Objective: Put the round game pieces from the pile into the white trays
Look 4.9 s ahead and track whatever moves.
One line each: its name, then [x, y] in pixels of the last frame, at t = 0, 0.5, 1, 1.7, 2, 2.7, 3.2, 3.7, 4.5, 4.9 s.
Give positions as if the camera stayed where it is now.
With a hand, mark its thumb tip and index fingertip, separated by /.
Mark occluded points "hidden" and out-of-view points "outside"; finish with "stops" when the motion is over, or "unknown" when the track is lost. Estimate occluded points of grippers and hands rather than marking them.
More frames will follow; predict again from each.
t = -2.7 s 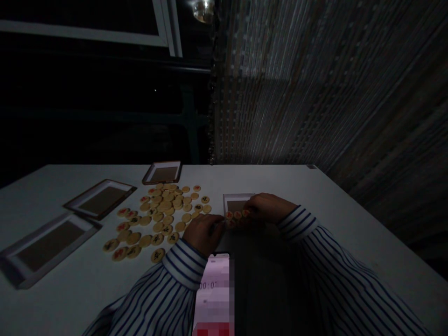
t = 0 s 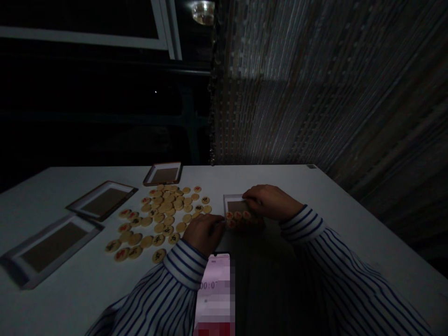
left hand: [222, 223]/[224, 220] [223, 223]/[226, 220] [222, 221]/[224, 218] [211, 224]/[214, 220] [210, 229]/[214, 226] [142, 220]/[146, 215] [110, 192]/[117, 189] [116, 210]/[125, 202] [124, 213]/[130, 216] [124, 212]/[131, 214]
right hand: [249, 202]/[243, 198] [249, 202]/[242, 200] [247, 203]/[240, 200] [236, 214]/[232, 213] [237, 212]/[231, 209] [234, 209]/[227, 204] [205, 209]/[201, 207] [173, 203]/[175, 205] [136, 206]/[135, 205] [140, 207]/[141, 207]

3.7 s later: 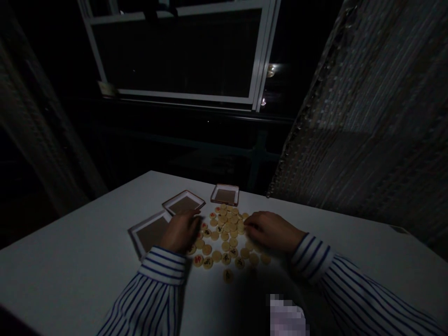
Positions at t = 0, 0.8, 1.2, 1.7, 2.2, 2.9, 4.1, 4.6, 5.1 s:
round wooden game piece with red character: hidden hidden hidden hidden [204, 215] [216, 218] [270, 238] [283, 241] [291, 244]
left hand: [199, 218]/[203, 213] [200, 222]/[202, 227] [200, 222]/[202, 224] [200, 217]/[203, 210] [206, 218]/[207, 208] [219, 223]/[219, 214] [274, 245]/[273, 233] [287, 249]/[287, 237] [296, 251]/[296, 240]
right hand: [249, 228]/[246, 230] [216, 220]/[211, 219] [218, 222]/[214, 222] [223, 223]/[218, 222] [230, 223]/[225, 222] [248, 226]/[240, 222] [298, 245]/[285, 237] [314, 254]/[301, 246] [326, 253]/[313, 247]

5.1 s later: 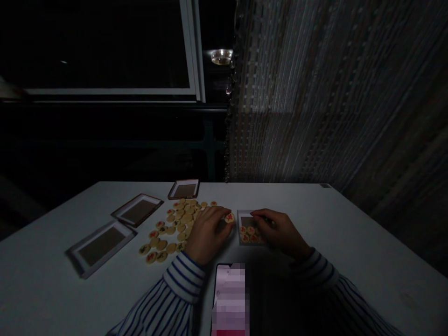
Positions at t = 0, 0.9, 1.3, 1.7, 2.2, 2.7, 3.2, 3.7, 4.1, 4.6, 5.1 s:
round wooden game piece with red character: [229, 218] [240, 230] [242, 232] [243, 233] [244, 232] [242, 231] [244, 231] [254, 222] [261, 213] [262, 213] [266, 221]
left hand: [231, 223]/[232, 214] [243, 236]/[241, 227] [245, 238]/[243, 229] [243, 233]/[243, 231] [240, 230]/[242, 229] [239, 229]/[241, 229] [240, 231]/[242, 230] [237, 235]/[240, 230] [238, 238]/[242, 232] stops
right hand: [256, 218]/[249, 216] [246, 231]/[244, 231] [246, 233]/[244, 230] [247, 232]/[243, 232] [247, 231]/[244, 231] [245, 239]/[240, 227] [246, 235]/[241, 228] [256, 228]/[252, 218] [263, 219]/[257, 209] [264, 218]/[259, 212] [269, 226]/[265, 221]

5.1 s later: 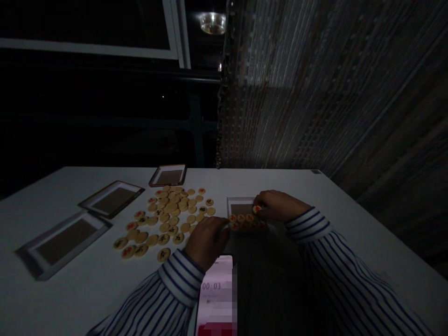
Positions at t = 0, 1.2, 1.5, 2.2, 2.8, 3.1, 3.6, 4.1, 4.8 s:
round wooden game piece with red character: [258, 208] [257, 215] stops
left hand: [227, 230]/[230, 223] [226, 230]/[230, 224] [226, 230]/[229, 225] [226, 230]/[229, 225] [226, 231]/[229, 226] [226, 231]/[229, 226] [226, 231]/[228, 225] [221, 225]/[224, 221] [209, 190]/[208, 186]
right hand: [260, 213]/[256, 209] [262, 217]/[257, 214] [261, 217]/[257, 214] [263, 218]/[258, 216] [262, 219]/[257, 215] [263, 217]/[257, 212] [263, 212]/[256, 210] [259, 202]/[254, 201] [241, 189]/[236, 188]

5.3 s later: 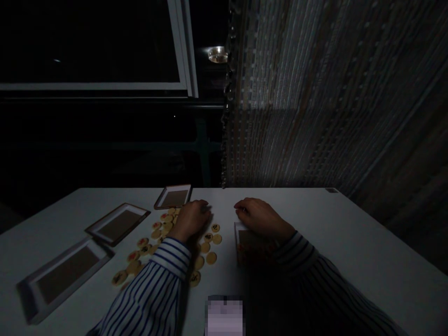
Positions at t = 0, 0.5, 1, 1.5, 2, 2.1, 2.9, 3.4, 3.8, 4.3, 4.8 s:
round wooden game piece with red character: hidden hidden hidden [211, 203] [218, 200] [220, 200] [241, 209] [250, 217] [252, 220] [255, 222] [256, 224]
left hand: [210, 212]/[209, 205] [211, 214]/[209, 213] [212, 213]/[210, 212] [214, 204]/[214, 200] [221, 200]/[221, 194] [223, 200]/[223, 194] [243, 213]/[245, 204] [253, 222]/[254, 211] [255, 225]/[257, 214] [252, 218]/[254, 214] [256, 220]/[256, 219]
right hand: [238, 210]/[235, 208] [237, 214]/[234, 211] [237, 214]/[234, 211] [238, 212]/[234, 209] [242, 208]/[237, 204] [244, 208]/[239, 204] [261, 215]/[252, 213] [257, 218]/[252, 219] [257, 220]/[252, 220] [260, 219]/[254, 219] [261, 221]/[254, 221]

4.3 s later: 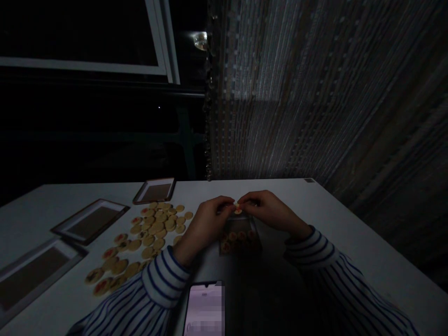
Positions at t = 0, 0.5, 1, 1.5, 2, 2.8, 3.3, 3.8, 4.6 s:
round wooden game piece with red character: [237, 210] [238, 212] [238, 212] [238, 209] [243, 211] [249, 220] [249, 223] stops
left hand: [234, 206]/[236, 203] [238, 208]/[239, 207] [236, 209]/[238, 207] [235, 208]/[237, 206] [230, 209]/[232, 205] [219, 217]/[223, 221] [218, 221]/[222, 222] unknown
right hand: [242, 207]/[236, 207] [243, 209]/[236, 209] [243, 210]/[237, 209] [238, 217]/[236, 205] [244, 215]/[239, 208] [251, 221]/[249, 220] [251, 223]/[250, 222] stops

